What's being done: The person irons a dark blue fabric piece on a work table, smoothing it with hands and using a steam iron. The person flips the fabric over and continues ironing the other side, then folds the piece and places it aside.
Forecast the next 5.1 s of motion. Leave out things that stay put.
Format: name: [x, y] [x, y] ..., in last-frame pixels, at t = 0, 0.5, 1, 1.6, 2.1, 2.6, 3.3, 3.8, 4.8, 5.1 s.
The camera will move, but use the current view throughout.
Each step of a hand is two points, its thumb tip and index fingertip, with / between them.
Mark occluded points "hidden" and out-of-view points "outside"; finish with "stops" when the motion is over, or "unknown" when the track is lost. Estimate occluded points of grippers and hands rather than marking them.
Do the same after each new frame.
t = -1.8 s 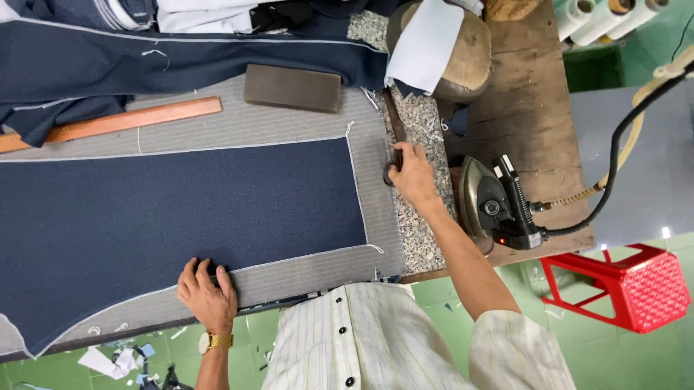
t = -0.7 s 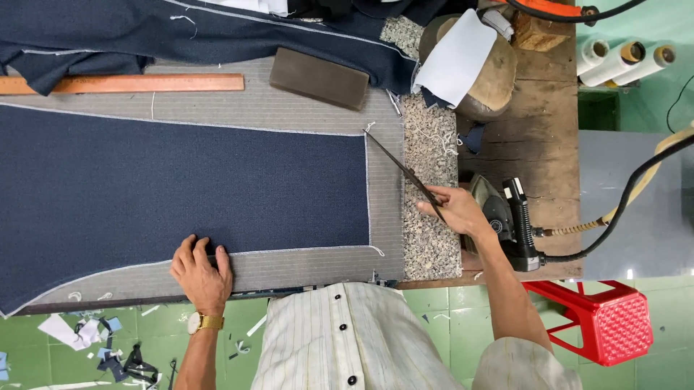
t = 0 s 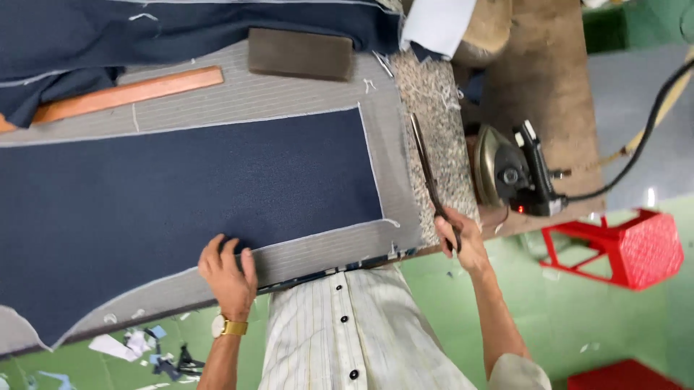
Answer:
dark blue trouser fabric panel: [141, 208] [141, 208] [141, 208] [141, 208] [141, 208] [141, 208] [113, 213] [60, 258] [62, 168] [57, 139]
large tailor's scissors: [430, 186] [376, 290] [367, 283] [376, 280] [400, 183] [400, 117] [399, 132] stops
left hand: [245, 249]/[235, 240] [260, 246]/[258, 235] [258, 247]/[257, 235] [262, 245]/[260, 234] [259, 248]/[256, 237] [198, 296]/[194, 291] [135, 216]/[158, 213] [185, 233]/[173, 242] outside outside
right hand: [431, 216]/[429, 214] [368, 323]/[367, 310] [352, 312]/[364, 306] [361, 310]/[369, 303] [396, 221]/[413, 208] [413, 150]/[418, 122] [304, 161]/[305, 151] [250, 213]/[237, 207] [285, 90]/[258, 75] [313, 105]/[276, 77]

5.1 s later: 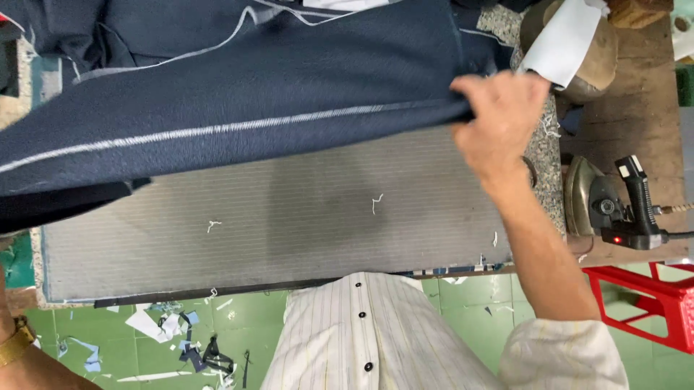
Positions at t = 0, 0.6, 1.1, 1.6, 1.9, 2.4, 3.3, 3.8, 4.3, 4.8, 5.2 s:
dark blue trouser fabric panel: [239, 114] [268, 174] [264, 181] stops
left hand: [16, 245]/[33, 234] [103, 264]/[111, 234] [234, 215]/[218, 192] [389, 173]/[387, 144] [408, 172]/[402, 139] [414, 142]/[409, 111] [415, 201]/[420, 170] [385, 219]/[376, 185] [377, 225]/[370, 194] [379, 246]/[368, 224] [374, 237]/[368, 232]
right hand: [481, 109]/[461, 81] [413, 219]/[397, 209] [364, 225]/[365, 206] [389, 234]/[399, 207] [390, 234]/[399, 208] [393, 233]/[400, 208] [396, 233]/[402, 210] [392, 212]/[397, 185] [432, 204]/[440, 182] [484, 170]/[506, 153] [453, 212]/[448, 206]

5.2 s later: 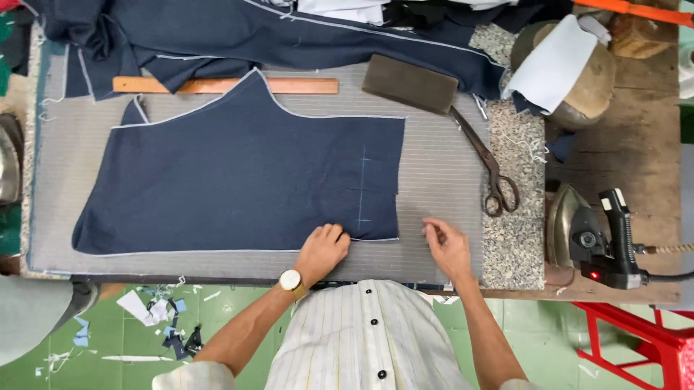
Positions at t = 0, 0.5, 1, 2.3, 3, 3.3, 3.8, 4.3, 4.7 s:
dark blue trouser fabric panel: [244, 179] [263, 200] [355, 91] [216, 186] [241, 137] [236, 153] [233, 181] stops
left hand: [349, 244]/[343, 238] [428, 205]/[424, 211] [224, 72]/outside outside unknown
right hand: [428, 227]/[424, 220] [355, 262]/[360, 258] [416, 175]/[426, 165] [432, 185]/[428, 174] [528, 134]/[527, 109] [469, 203]/[452, 178] [481, 237]/[472, 202] [491, 164]/[500, 153] [428, 180]/[442, 159]

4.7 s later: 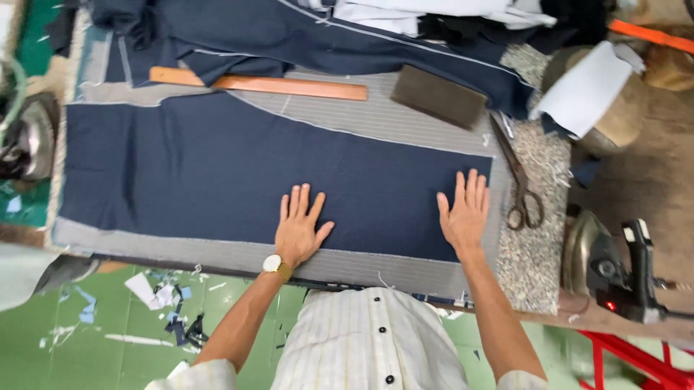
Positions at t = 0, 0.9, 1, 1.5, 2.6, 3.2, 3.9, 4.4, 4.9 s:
dark blue trouser fabric panel: [260, 179] [260, 179] [260, 179] [244, 177] stops
steam iron with black handle: [613, 269] [613, 269] [613, 269] [613, 269] [613, 269] [613, 269] [613, 269] [607, 269] [541, 283]
left hand: [334, 224]/[322, 194] [203, 116]/[175, 87] [204, 117]/[182, 91] [200, 119]/[194, 111] [315, 205]/[311, 178] [318, 206]/[313, 177] [337, 213]/[329, 186] [357, 226]/[349, 198] [340, 227]/[339, 199]
right hand: [445, 194]/[461, 174] [443, 211]/[468, 200] [444, 211]/[467, 201] [442, 208]/[463, 197] [457, 254]/[483, 240] [459, 302]/[479, 282] [631, 263]/[682, 251] [613, 236]/[626, 268] [540, 249]/[564, 264]

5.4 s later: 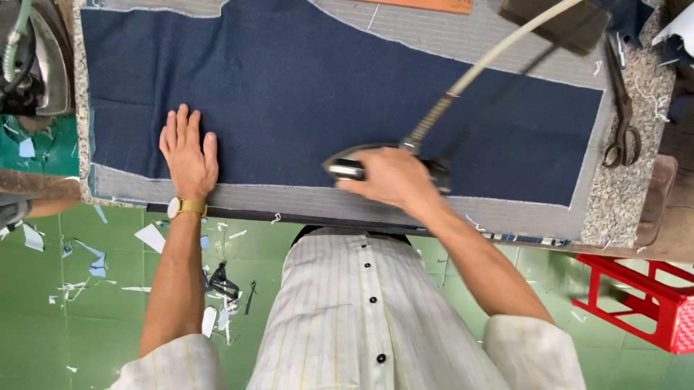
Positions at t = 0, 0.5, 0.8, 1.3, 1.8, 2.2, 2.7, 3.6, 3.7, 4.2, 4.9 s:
steam iron with black handle: [385, 171] [326, 174] [456, 166] [582, 188] [403, 156] [295, 68] [399, 70] [548, 129] [511, 131] [296, 96] [259, 51]
right hand: [343, 184]/[360, 168] [278, 190]/[305, 175] [420, 150]/[437, 157] [580, 150]/[589, 171] [358, 162]/[381, 148] [239, 64]/[269, 56] [357, 37]/[387, 46] [539, 86]/[552, 120] [498, 93]/[512, 116] [240, 93]/[270, 88] [198, 30]/[241, 34]

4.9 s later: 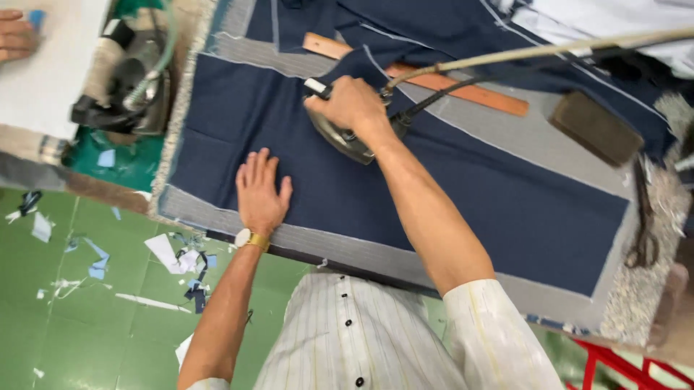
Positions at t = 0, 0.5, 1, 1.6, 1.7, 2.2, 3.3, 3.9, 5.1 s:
steam iron with black handle: [350, 121] [473, 210] [624, 258] [472, 252] [428, 244] [462, 247] [488, 268] [482, 186] outside
left hand: [288, 179]/[276, 160] [289, 180]/[280, 159] [290, 179]/[279, 159] [290, 179]/[280, 160] [290, 179]/[280, 159] [289, 180]/[280, 160] [291, 181]/[280, 161] [292, 182]/[280, 161] [416, 218]/[406, 197]
right hand: [309, 101]/[337, 105] [443, 190]/[455, 198] [636, 219]/[636, 248] [434, 246]/[438, 237] [385, 251]/[406, 251] [427, 237]/[436, 241] [456, 259]/[459, 251] [455, 158]/[463, 176] outside

